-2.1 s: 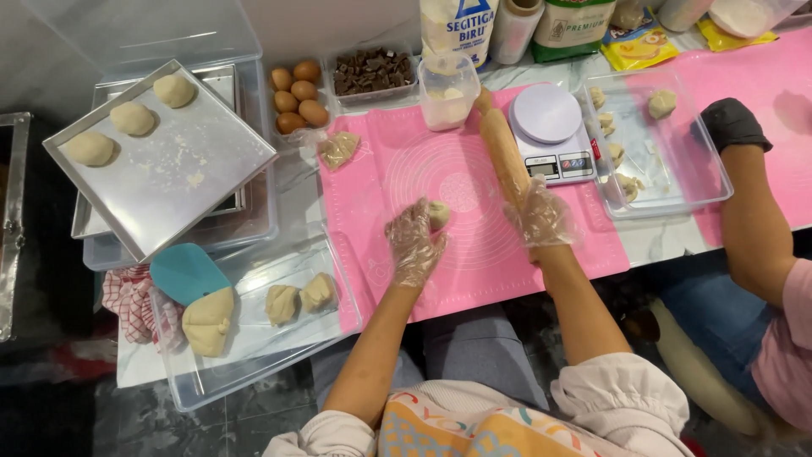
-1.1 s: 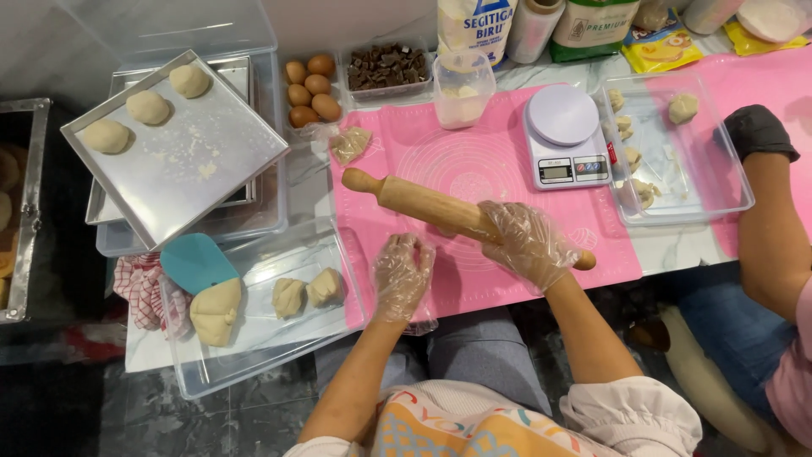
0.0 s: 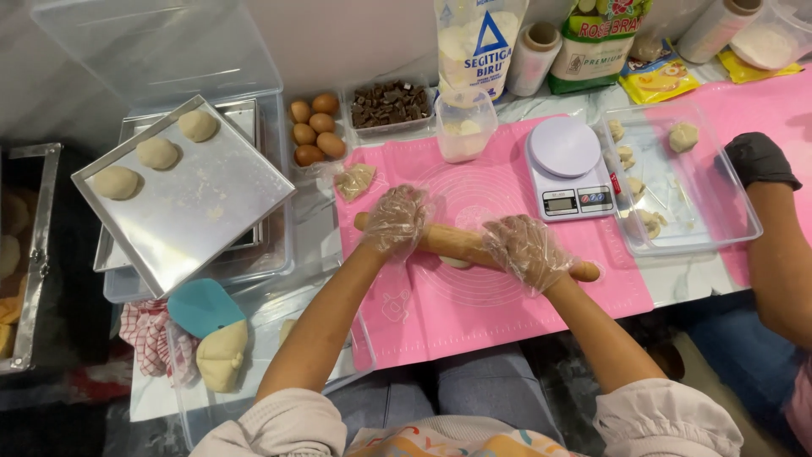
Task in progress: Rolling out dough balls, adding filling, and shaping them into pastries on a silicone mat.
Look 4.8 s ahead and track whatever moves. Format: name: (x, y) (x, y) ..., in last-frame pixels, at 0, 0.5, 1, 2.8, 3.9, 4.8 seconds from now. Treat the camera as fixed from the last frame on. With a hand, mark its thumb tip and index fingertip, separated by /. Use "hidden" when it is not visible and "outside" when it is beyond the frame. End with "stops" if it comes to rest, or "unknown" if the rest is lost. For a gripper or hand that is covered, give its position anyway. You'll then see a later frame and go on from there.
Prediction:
wooden rolling pin: (472, 246) (476, 244) (465, 267) (487, 229) (475, 247) (478, 238)
piece of pale dough: (455, 258) (455, 258) (455, 258) (468, 228) (460, 247) (460, 247)
left hand: (424, 212)/(423, 195) (426, 206)/(427, 194) (416, 243)/(407, 212) (444, 178)/(436, 186) (430, 218)/(420, 216) (438, 212)/(426, 212)
right hand: (484, 244)/(490, 230) (473, 241)/(485, 229) (464, 284)/(492, 258) (498, 217)/(500, 211) (487, 252)/(488, 245) (497, 239)/(508, 229)

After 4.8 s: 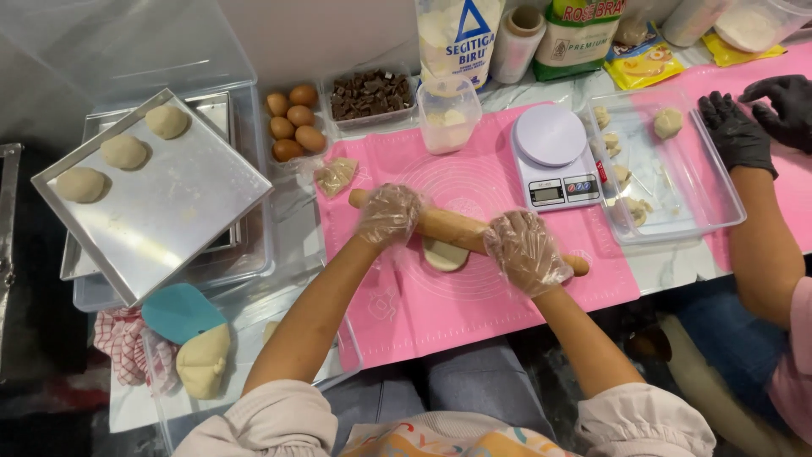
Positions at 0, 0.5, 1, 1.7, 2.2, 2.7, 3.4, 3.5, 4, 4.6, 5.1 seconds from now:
wooden rolling pin: (466, 232) (475, 213) (460, 243) (448, 270) (461, 240) (477, 212) (467, 209) (467, 210) (469, 196) (497, 191) (530, 179)
piece of pale dough: (445, 248) (445, 248) (445, 248) (439, 259) (447, 243) (447, 243) (447, 243) (446, 242) (456, 234) (455, 224) (449, 234)
left hand: (424, 206)/(412, 206) (424, 166)/(410, 172) (413, 222)/(411, 200) (394, 258)/(390, 236) (416, 223)/(413, 198) (440, 165)/(429, 167) (421, 232)/(409, 213) (423, 238)/(416, 222) (452, 228)/(446, 222) (445, 222)/(450, 216) (440, 215)/(441, 201)
right hand: (484, 234)/(496, 223) (494, 200)/(501, 194) (488, 274)/(498, 246) (471, 304)/(474, 279) (481, 251)/(496, 225) (499, 203)/(508, 183) (482, 243)/(493, 210) (484, 247)/(496, 212) (487, 243)/(497, 217) (502, 222)/(501, 204) (528, 217)/(528, 189)

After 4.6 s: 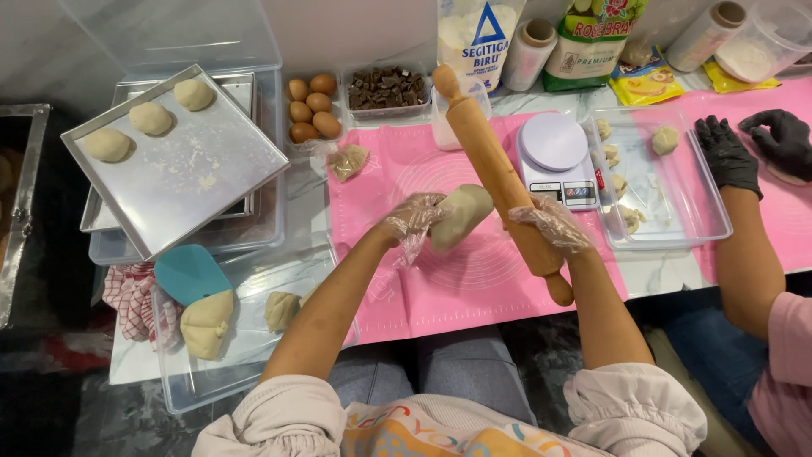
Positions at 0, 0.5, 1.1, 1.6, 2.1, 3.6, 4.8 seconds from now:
wooden rolling pin: (502, 185) (534, 176) (492, 198) (446, 240) (447, 241) (443, 247) (450, 232)
piece of pale dough: (461, 215) (454, 224) (444, 239) (439, 246) (439, 246) (439, 246) (446, 236)
left hand: (451, 212)/(456, 208) (447, 205)/(448, 194) (460, 250)/(431, 228) (393, 190)/(380, 168) (416, 203)/(411, 182) (412, 217)/(404, 192) (419, 196)/(416, 175)
right hand: (506, 215)/(505, 199) (530, 211)/(532, 187) (497, 240)/(502, 203) (456, 271)/(463, 235) (463, 251)/(475, 231) (450, 258)/(477, 236) (462, 241)/(489, 206)

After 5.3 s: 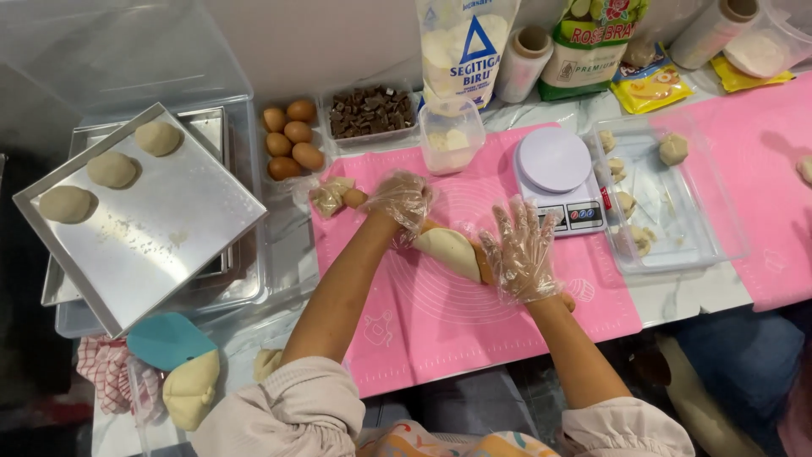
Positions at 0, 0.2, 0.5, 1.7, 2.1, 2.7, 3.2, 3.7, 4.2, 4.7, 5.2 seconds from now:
wooden rolling pin: (457, 251) (457, 247) (447, 261) (447, 288) (447, 288) (447, 288) (446, 295) (438, 280) (438, 264) (459, 276) (453, 269)
piece of pale dough: (449, 251) (451, 247) (438, 270) (437, 290) (437, 291) (446, 277) (442, 277) (442, 277) (428, 280) (437, 273) (432, 273)
left hand: (432, 194)/(426, 189) (434, 197)/(430, 197) (411, 213)/(406, 211) (426, 260)/(427, 254) (433, 271)/(436, 264) (444, 249)/(444, 243) (422, 210)/(423, 191) (412, 289)/(403, 273) (450, 268)/(426, 257) (414, 287)/(417, 264) (411, 273)/(417, 264)
right hand: (482, 238)/(493, 205) (489, 228)/(501, 200) (473, 261)/(485, 235) (441, 266)/(438, 253) (440, 260)/(442, 255) (458, 260)/(457, 250) (468, 261)/(471, 246) (453, 312)/(461, 273) (460, 305)/(470, 270) (462, 293)/(463, 285) (460, 315)/(463, 272)

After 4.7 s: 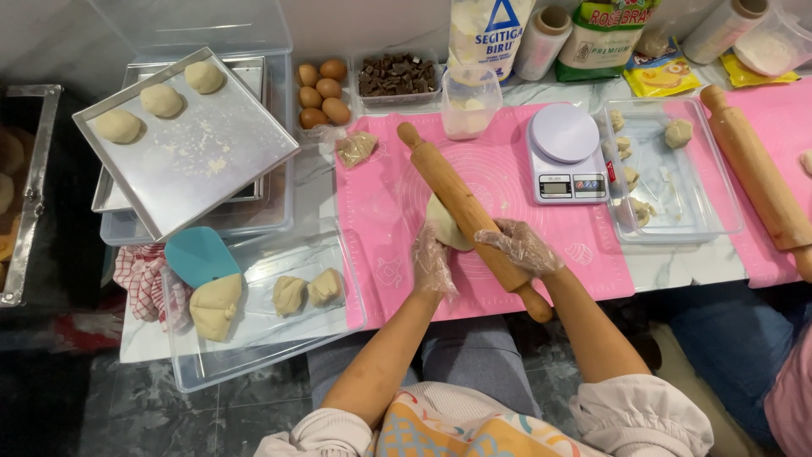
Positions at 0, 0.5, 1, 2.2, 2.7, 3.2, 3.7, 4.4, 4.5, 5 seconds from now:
wooden rolling pin: (471, 217) (467, 207) (545, 196) (527, 186) (523, 191) stops
piece of pale dough: (449, 222) (445, 222) (431, 225) (449, 226) stops
left hand: (428, 231)/(432, 214) (426, 218)/(431, 214) (409, 228)/(412, 223) (418, 236)/(403, 208) (397, 251)/(385, 225) (404, 247)/(405, 227) (402, 248)/(404, 235) (396, 250)/(392, 236) (397, 249)/(393, 235) (402, 245)/(400, 233)
right hand: (472, 236)/(473, 233) (469, 254)/(475, 218) (523, 241)/(533, 216) (513, 195)/(546, 178) (461, 93)/(457, 92) (474, 107)/(476, 97) (450, 168)/(446, 165) (463, 135)/(469, 146) (471, 108)/(473, 118) (479, 77)/(475, 69)

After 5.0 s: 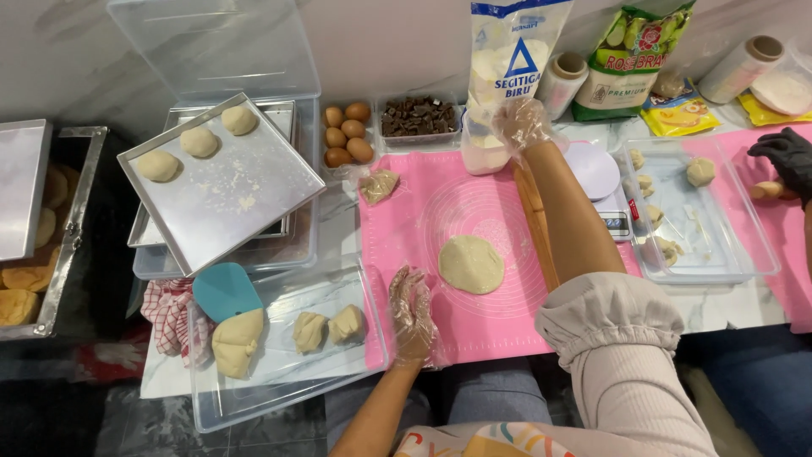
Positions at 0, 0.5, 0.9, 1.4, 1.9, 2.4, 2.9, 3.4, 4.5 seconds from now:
piece of pale dough: (471, 264) (466, 261) (469, 262) (471, 263) (470, 263) (481, 264) (463, 249) (473, 276) (492, 272)
right hand: (498, 119)/(494, 111) (441, 281)/(464, 246) (460, 286)/(473, 253) (475, 260)/(484, 238) (476, 251)/(479, 241) (485, 252)/(485, 240) (464, 270)/(462, 267) (435, 303)/(440, 275) (489, 262)/(487, 248)

